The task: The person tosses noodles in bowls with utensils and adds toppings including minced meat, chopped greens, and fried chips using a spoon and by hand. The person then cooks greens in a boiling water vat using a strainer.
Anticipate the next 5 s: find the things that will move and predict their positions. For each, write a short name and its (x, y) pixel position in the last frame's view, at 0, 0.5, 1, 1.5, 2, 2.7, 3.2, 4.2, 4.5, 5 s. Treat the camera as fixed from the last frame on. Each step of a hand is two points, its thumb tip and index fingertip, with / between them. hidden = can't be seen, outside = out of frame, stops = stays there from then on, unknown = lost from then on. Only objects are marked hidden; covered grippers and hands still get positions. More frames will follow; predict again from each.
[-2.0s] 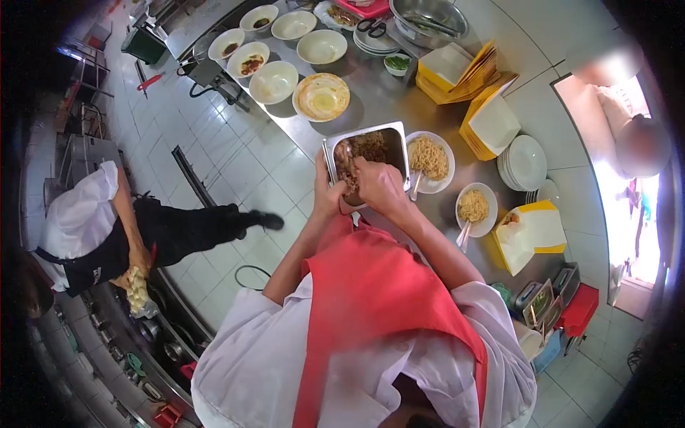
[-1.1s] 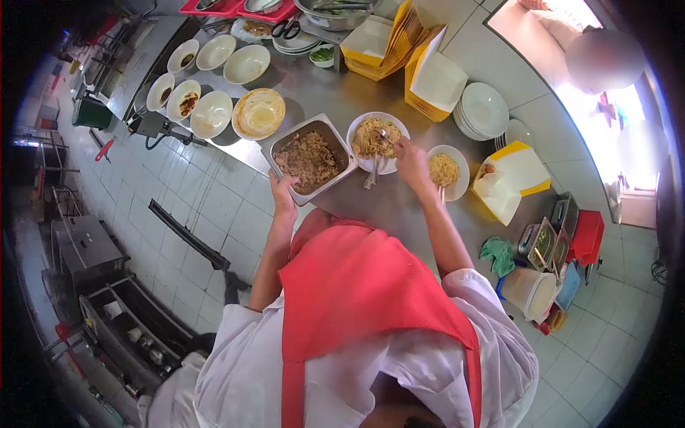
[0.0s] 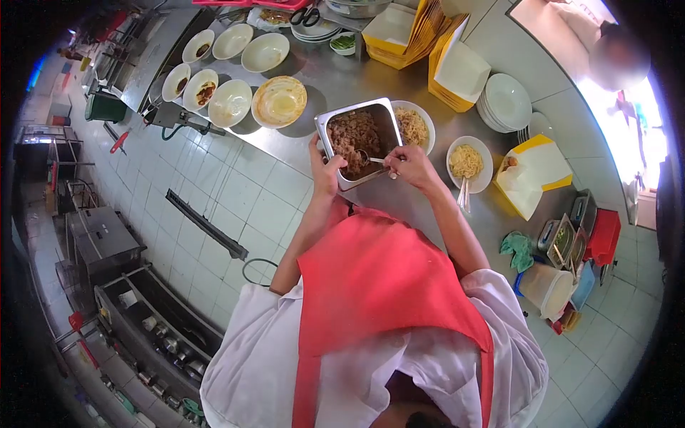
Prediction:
steel pan of minced meat: (359, 140) (366, 138) (338, 130) (329, 133) (331, 134) (421, 134) (436, 133) (428, 133) (434, 132) (561, 207)
metal meat spoon: (371, 158) (371, 157) (422, 136) (419, 129) (423, 125) (401, 154) (470, 164) (462, 167) (485, 165) (603, 215)
left hand: (342, 160)/(322, 132) (354, 148)/(319, 128) (322, 141)/(300, 133) (312, 146)/(295, 137) (312, 146)/(296, 136) (398, 152)/(381, 118) (414, 135)/(398, 114) (400, 136)/(391, 119) (406, 134)/(398, 116) (540, 192)/(538, 190)
right hand: (390, 160)/(388, 163) (382, 160)/(380, 159) (430, 141)/(428, 146) (427, 141)/(430, 142) (430, 143)/(434, 145) (420, 158)/(420, 157) (488, 174)/(485, 177) (476, 181)/(479, 185) (494, 181)/(496, 186) (580, 234)/(576, 237)

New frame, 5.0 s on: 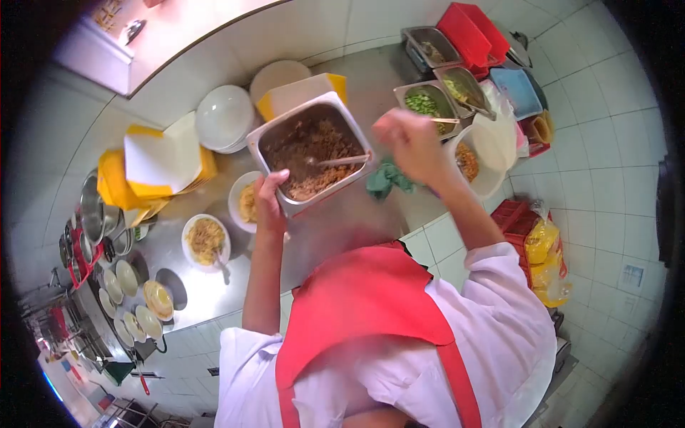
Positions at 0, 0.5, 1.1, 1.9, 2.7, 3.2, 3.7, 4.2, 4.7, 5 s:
steel pan of minced meat: (311, 152) (391, 41) (394, 56) stops
metal spoon for chopped greens: (442, 120) (434, 122) (424, 125) (324, 138) (253, 188) (327, 128) (375, 117) (410, 112) (321, 122) (194, 229)
left hand: (282, 172)/(287, 166) (375, 53)/(374, 58) (385, 68)/(380, 74) (354, 184)/(360, 179) (254, 296)/(259, 285) (257, 278)/(263, 269) (262, 274)/(267, 266) (255, 277)/(260, 269) (253, 286)/(259, 277) (257, 304)/(263, 295)
right hand: (377, 127)/(384, 132) (432, 111)/(431, 109) (431, 127)/(432, 130) (346, 136)/(351, 139) (267, 186)/(271, 183) (348, 124)/(350, 127) (404, 116)/(410, 116) (412, 113)/(412, 117) (344, 124)/(343, 126) (208, 218)/(207, 214)

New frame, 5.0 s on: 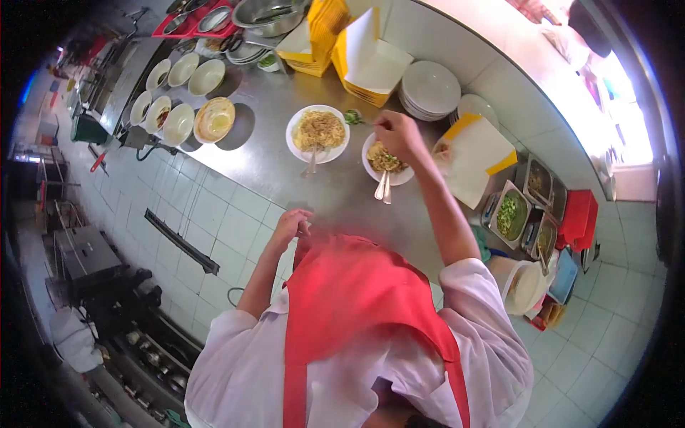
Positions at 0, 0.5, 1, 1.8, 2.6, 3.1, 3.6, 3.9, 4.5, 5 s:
metal spoon for chopped greens: (360, 120) (318, 114) (315, 109) hidden hidden hidden hidden hidden hidden hidden
plastic tub of fried chips: (515, 285) (515, 285) (515, 285) (515, 285) (514, 293) (497, 305) (463, 244) (422, 229) (376, 213) (362, 216)
metal spoon for fried chips: (502, 288) (502, 288) (502, 288) (502, 288) (502, 288) hidden hidden hidden (402, 196) (406, 144)
left hand: (302, 217)/(311, 216) (269, 221)/(278, 216) (271, 213)/(280, 211) (362, 183)/(366, 187) (511, 279)/(512, 260) (498, 292)/(499, 283) (450, 235)/(447, 221) (401, 214)/(392, 206) (345, 219)/(335, 215) (330, 232)/(321, 231)
right hand: (382, 128)/(381, 126) (337, 121)/(340, 118) (331, 120)/(334, 117) (509, 218)/(505, 215) (498, 303)/(505, 302) (476, 294)/(488, 294) (469, 251)/(470, 253) (408, 226)/(411, 227) (418, 202)/(417, 204) (417, 152)/(419, 152)

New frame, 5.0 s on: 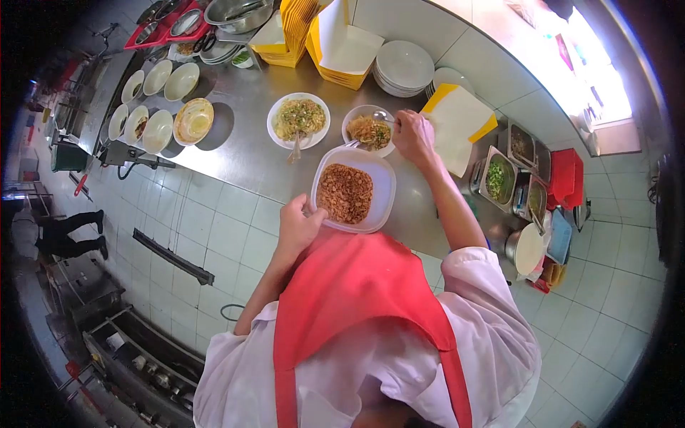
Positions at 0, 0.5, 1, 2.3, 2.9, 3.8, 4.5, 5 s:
plastic tub of fried chips: (353, 190) (356, 190) (344, 195) (298, 214) (326, 213) (514, 263) (491, 270) hidden
metal spoon for fried chips: (386, 119) (364, 173) hidden (307, 102) (331, 127) (482, 261) hidden hidden
left hand: (323, 212)/(314, 212) (327, 206)/(324, 209) (324, 210)/(319, 215) (286, 226)/(286, 227) (298, 234)/(301, 227) (487, 262)/(482, 261) (252, 271)/(256, 272) (243, 327)/(239, 314)
right hand: (399, 124)/(400, 124) (384, 174)/(384, 174) (356, 206)/(360, 202) (318, 104)/(322, 104) (349, 145)/(348, 141) (489, 269)/(481, 258) (341, 229)/(349, 221) (199, 243)/(205, 238)

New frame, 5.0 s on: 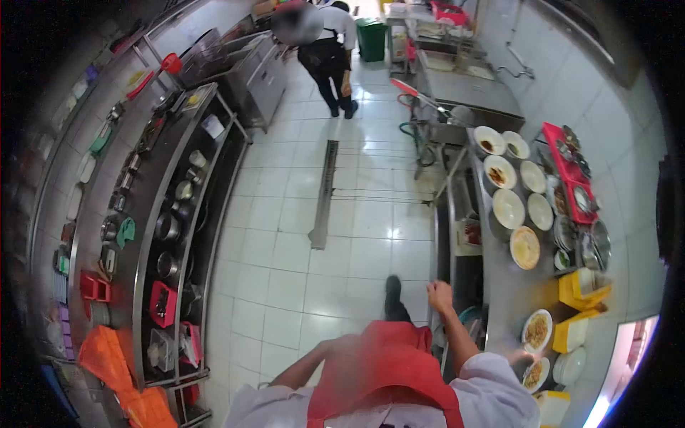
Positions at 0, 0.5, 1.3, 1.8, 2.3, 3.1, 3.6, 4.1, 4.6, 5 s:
left hand: (352, 350)/(361, 339) (336, 263)/(336, 266) (297, 136)/(298, 138) (340, 46)/(338, 53) (299, 66)/(299, 68) (281, 4)/(277, 8) (310, 5)/(306, 4) (333, 66)/(335, 70) (348, 48)/(349, 51) (415, 39)/(416, 41)
right hand: (428, 286)/(433, 289) (436, 282)/(437, 283) (386, 164)/(391, 168) (364, 70)/(365, 71) (359, 69)/(360, 73) (311, 0)/(307, 5) (324, 12)/(324, 16) (383, 69)/(384, 71) (372, 80)/(374, 84) (391, 67)/(392, 72)

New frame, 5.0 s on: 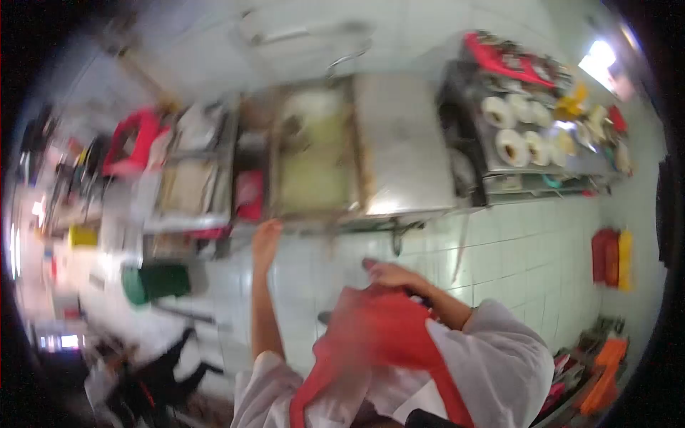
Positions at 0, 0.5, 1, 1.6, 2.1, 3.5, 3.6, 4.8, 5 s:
empty long-handled strainer: (295, 133) (285, 135) (248, 48) hidden hidden hidden hidden hidden hidden
left hand: (276, 229)/(276, 226) (255, 59)/(247, 55) (135, 62)/(130, 63) outside (345, 2)/outside (289, 104)/(288, 100) (289, 93)/(287, 90) (282, 130)/(283, 127) (275, 92)/(274, 89)
right hand: (372, 282)/(372, 278) (395, 250)/(391, 250) (360, 252)/(360, 250) (304, 273)/(311, 274) (299, 270)/(307, 273) (404, 190)/(405, 195) (406, 195)/(407, 201) (381, 223)/(384, 228) (377, 210)/(381, 217)

